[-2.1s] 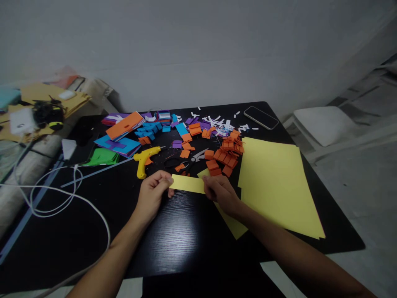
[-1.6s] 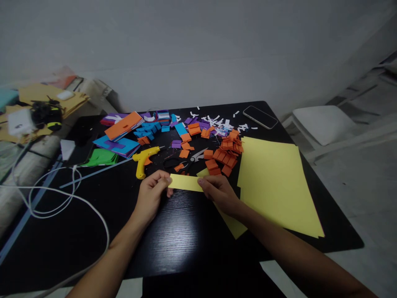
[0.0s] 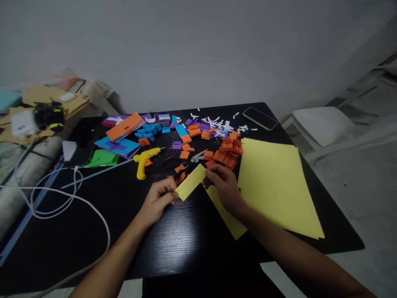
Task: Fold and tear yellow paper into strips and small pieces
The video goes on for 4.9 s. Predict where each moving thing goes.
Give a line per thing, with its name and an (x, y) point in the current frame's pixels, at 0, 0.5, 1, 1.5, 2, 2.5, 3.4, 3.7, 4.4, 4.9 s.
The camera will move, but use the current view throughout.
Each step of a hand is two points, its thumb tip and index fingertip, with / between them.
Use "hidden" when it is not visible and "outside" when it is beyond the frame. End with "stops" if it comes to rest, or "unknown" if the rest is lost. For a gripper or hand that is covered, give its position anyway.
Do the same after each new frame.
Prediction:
folded yellow paper strip: (190, 182) (184, 213) (186, 211) (183, 213) (184, 212) (195, 212) (193, 203) (186, 184) stops
left hand: (178, 194)/(174, 200) (188, 193)/(184, 201) (189, 189)/(186, 199) (188, 187)/(186, 199) (189, 188)/(189, 197) (190, 189)/(191, 198) (186, 186)/(188, 193) (174, 175)/(177, 180) stops
right hand: (205, 170)/(206, 177) (192, 194)/(194, 197) (193, 194)/(191, 193) (191, 194)/(189, 192) (192, 196)/(189, 192) (194, 190)/(190, 192) (189, 189)/(192, 190) (190, 187)/(194, 188) (192, 182)/(193, 184) (192, 182)/(194, 185)

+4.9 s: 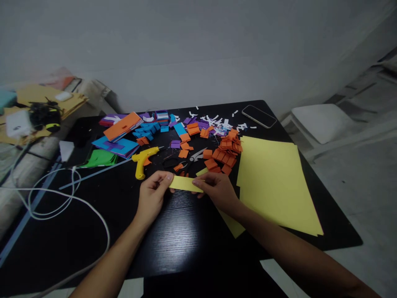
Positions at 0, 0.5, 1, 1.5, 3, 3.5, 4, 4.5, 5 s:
folded yellow paper strip: (185, 184) (185, 184) (192, 191) (198, 204) (196, 202) (192, 199) stops
small folded orange paper piece: (204, 133) (204, 133) (204, 133) (204, 133) (204, 133) (204, 133) (204, 133) (207, 136) (214, 118)
left hand: (173, 174)/(174, 179) (170, 174)/(172, 181) (179, 181)/(178, 187) (186, 188)/(184, 195) (185, 186)/(184, 192) (187, 186)/(186, 189) (183, 181)/(184, 185) stops
right hand: (191, 181)/(193, 184) (191, 182)/(194, 185) (188, 191)/(193, 190) (185, 195)/(196, 196) (187, 190)/(195, 193) (206, 173)/(202, 171) (205, 145)/(201, 141) (206, 139)/(203, 130) (213, 114)/(216, 116)

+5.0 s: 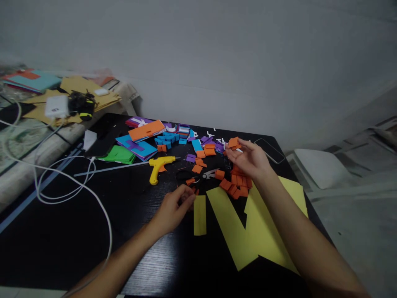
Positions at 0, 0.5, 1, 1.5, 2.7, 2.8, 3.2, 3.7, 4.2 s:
folded yellow paper strip: (200, 214) (200, 214) (200, 214) (200, 214) (200, 216) (200, 216) (200, 216) (200, 217) (196, 223)
small folded orange paper piece: (234, 143) (208, 193) (208, 199) (205, 203) (202, 202) (201, 202) (201, 203) (202, 204) (199, 207)
left hand: (195, 195)/(195, 198) (196, 196)/(194, 199) (195, 196)/(193, 199) (195, 196)/(194, 198) (198, 201)/(199, 196) (199, 201)/(198, 196) (199, 202)/(199, 198) (200, 203)/(198, 199) (203, 203)/(198, 204)
right hand: (236, 140)/(236, 142) (205, 202)/(213, 195) (207, 202)/(209, 194) (205, 203)/(209, 195) (202, 202)/(205, 197) (202, 201)/(205, 197) (203, 201)/(206, 197) (203, 203)/(206, 199) (203, 208)/(204, 202)

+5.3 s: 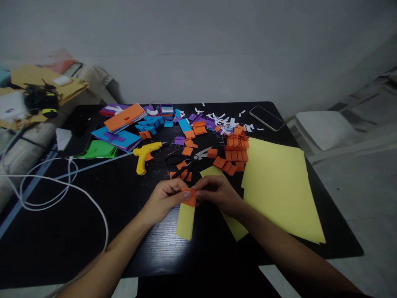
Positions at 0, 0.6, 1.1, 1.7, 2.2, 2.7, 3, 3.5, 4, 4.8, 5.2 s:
folded yellow paper strip: (186, 216) (186, 213) (188, 204) (191, 203) (191, 204) (189, 202) (189, 202) (190, 200) (193, 199) (194, 192) (194, 190)
small folded orange paper piece: (190, 197) (188, 194) (188, 188) (190, 187) (190, 186) (188, 184) (188, 184) (188, 182) (190, 185) (194, 183) (196, 183)
left hand: (194, 193)/(189, 198) (191, 190)/(188, 196) (193, 185)/(189, 192) (187, 183)/(187, 181) (187, 185)/(187, 185) (185, 181)/(186, 180) (185, 181)/(186, 180) (186, 181)/(186, 179) (189, 183)/(188, 182) (186, 184)/(188, 186) (191, 186)/(183, 189)
right hand: (195, 196)/(193, 191) (193, 201)/(190, 188) (191, 193)/(190, 182) (192, 191)/(195, 185) (194, 191)/(190, 187) (195, 200)/(189, 184) (194, 199)/(189, 185) (194, 195)/(190, 188) (189, 194)/(190, 191) (189, 192)/(193, 183) (189, 191)/(193, 187)

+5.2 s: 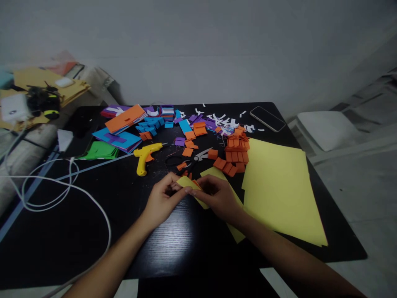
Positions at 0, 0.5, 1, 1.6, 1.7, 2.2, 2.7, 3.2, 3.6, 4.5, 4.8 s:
folded yellow paper strip: (194, 191) (193, 188) (195, 191) (195, 199) (194, 199) (195, 202) (195, 202) (196, 199) (197, 186) (190, 193) (190, 193)
small folded orange paper piece: (196, 184) hidden hidden hidden hidden hidden hidden hidden (177, 182) (187, 202) (187, 202)
left hand: (191, 188)/(183, 190) (189, 189)/(186, 183) (193, 198)/(191, 179) (195, 209)/(193, 189) (195, 209)/(194, 190) (197, 213)/(196, 196) (197, 213)/(196, 196) (194, 208)/(192, 190) (181, 194)/(184, 178) (186, 186)/(187, 188) (186, 186)/(186, 188)
right hand: (189, 193)/(193, 188) (192, 187)/(193, 184) (192, 189)/(193, 187) (191, 200)/(194, 193) (191, 201)/(196, 188) (192, 204)/(198, 186) (191, 204)/(197, 186) (193, 201)/(197, 185) (198, 189)/(200, 176) (193, 192)/(193, 188) (193, 193)/(193, 190)

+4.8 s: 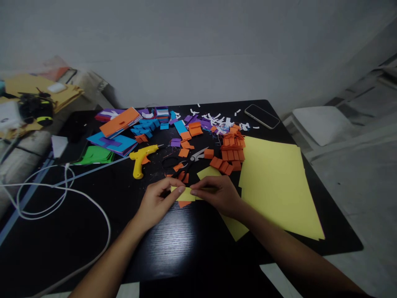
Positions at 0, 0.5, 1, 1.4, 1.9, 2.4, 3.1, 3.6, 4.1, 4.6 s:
folded yellow paper strip: (187, 194) (187, 194) (187, 194) (187, 194) (192, 202) (191, 190) (189, 194) (190, 191) (191, 191) (189, 187)
left hand: (183, 187)/(183, 189) (182, 189)/(184, 190) (182, 189)/(183, 190) (182, 190)/(183, 191) (186, 195)/(188, 196) (189, 193)/(183, 200) (187, 193)/(183, 200) (187, 192)/(185, 198) (187, 190)/(184, 196) (186, 188)/(184, 192)
right hand: (190, 193)/(190, 190) (190, 193)/(193, 189) (190, 191)/(193, 191) (190, 194)/(194, 193) (193, 203)/(196, 204) (188, 193)/(193, 194) (188, 194)/(192, 197) (189, 191)/(192, 195) (190, 190)/(193, 195) (194, 185)/(198, 176)

